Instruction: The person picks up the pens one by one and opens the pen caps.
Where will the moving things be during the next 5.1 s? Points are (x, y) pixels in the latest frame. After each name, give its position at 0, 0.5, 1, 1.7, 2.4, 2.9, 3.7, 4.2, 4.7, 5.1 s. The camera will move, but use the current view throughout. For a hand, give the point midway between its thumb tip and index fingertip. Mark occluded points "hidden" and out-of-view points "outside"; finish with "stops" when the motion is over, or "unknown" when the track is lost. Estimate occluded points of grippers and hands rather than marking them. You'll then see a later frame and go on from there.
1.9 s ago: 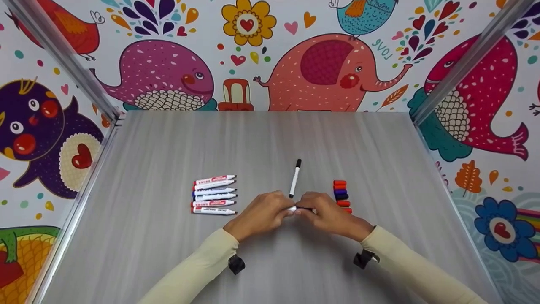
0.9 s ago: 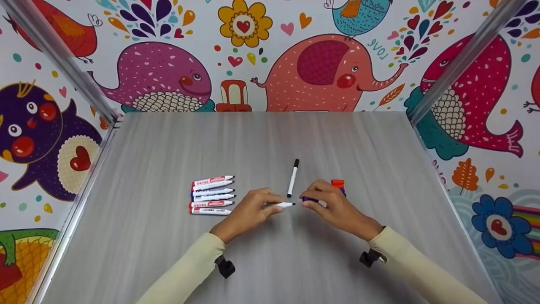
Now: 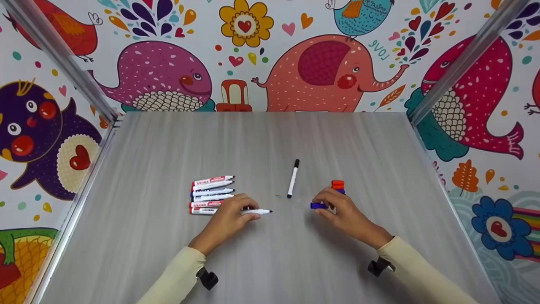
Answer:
white marker with blue tip: (252, 212) (242, 214) (234, 219) (223, 221) (218, 221) (218, 219) (217, 218) (217, 216) (217, 216) (211, 214)
blue marker cap: (318, 205) (324, 212) (328, 215) (335, 219) (342, 217) (346, 216) (346, 214) stops
left hand: (259, 218) (249, 221) (240, 224) (230, 225) (225, 226) (225, 225) (223, 222) (223, 220) (225, 220) (231, 216)
right hand: (314, 213) (319, 219) (323, 223) (331, 225) (338, 223) (341, 222) (343, 219) (343, 218) (343, 215) (342, 213)

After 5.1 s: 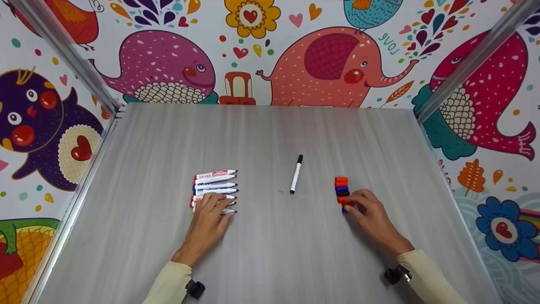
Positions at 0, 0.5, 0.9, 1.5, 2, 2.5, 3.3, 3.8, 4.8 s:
white marker with black tip: (295, 177) (295, 177) (295, 177) (295, 177) (295, 177) (295, 177) (295, 177) (295, 177) (299, 190)
left hand: (233, 211) (249, 209) (265, 206) (277, 204) (285, 200) (289, 196) (295, 192) (294, 189) (298, 199)
right hand: (345, 210) (339, 205) (332, 197) (319, 189) (310, 185) (303, 180) (299, 166) (297, 166) (301, 168)

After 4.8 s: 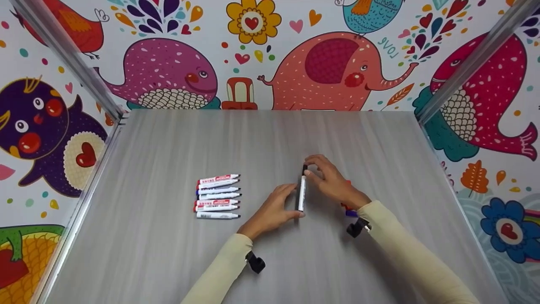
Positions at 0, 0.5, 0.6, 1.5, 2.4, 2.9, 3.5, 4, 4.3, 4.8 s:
white marker with black tip: (302, 193) (304, 199) (304, 200) (300, 203) (295, 200) stops
black marker cap: (305, 170) (304, 174) (304, 175) (307, 176) (310, 186) (311, 194) (313, 198) stops
right hand: (304, 172) (303, 177) (302, 178) (303, 181) (304, 192) (304, 200) (302, 207) stops

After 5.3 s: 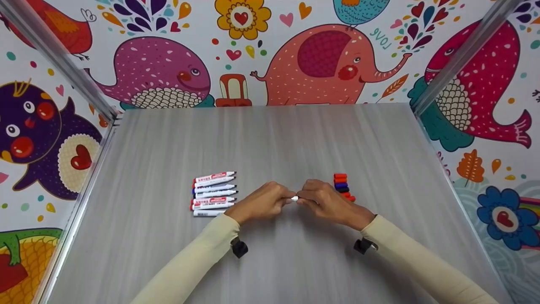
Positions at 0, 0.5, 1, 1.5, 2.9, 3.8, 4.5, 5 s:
white marker with black tip: (289, 199) (287, 199) (288, 199) (287, 201) (254, 194) (239, 186) (227, 176) (224, 171)
black marker cap: hidden hidden hidden hidden (322, 182) (322, 178) (324, 174) (330, 169)
left hand: (288, 207) (290, 208) (297, 204) (297, 206) (259, 200) (245, 192) (233, 182) (229, 176)
right hand: (297, 207) (297, 206) (297, 204) (299, 206) (317, 186) (320, 183) (322, 180) (328, 176)

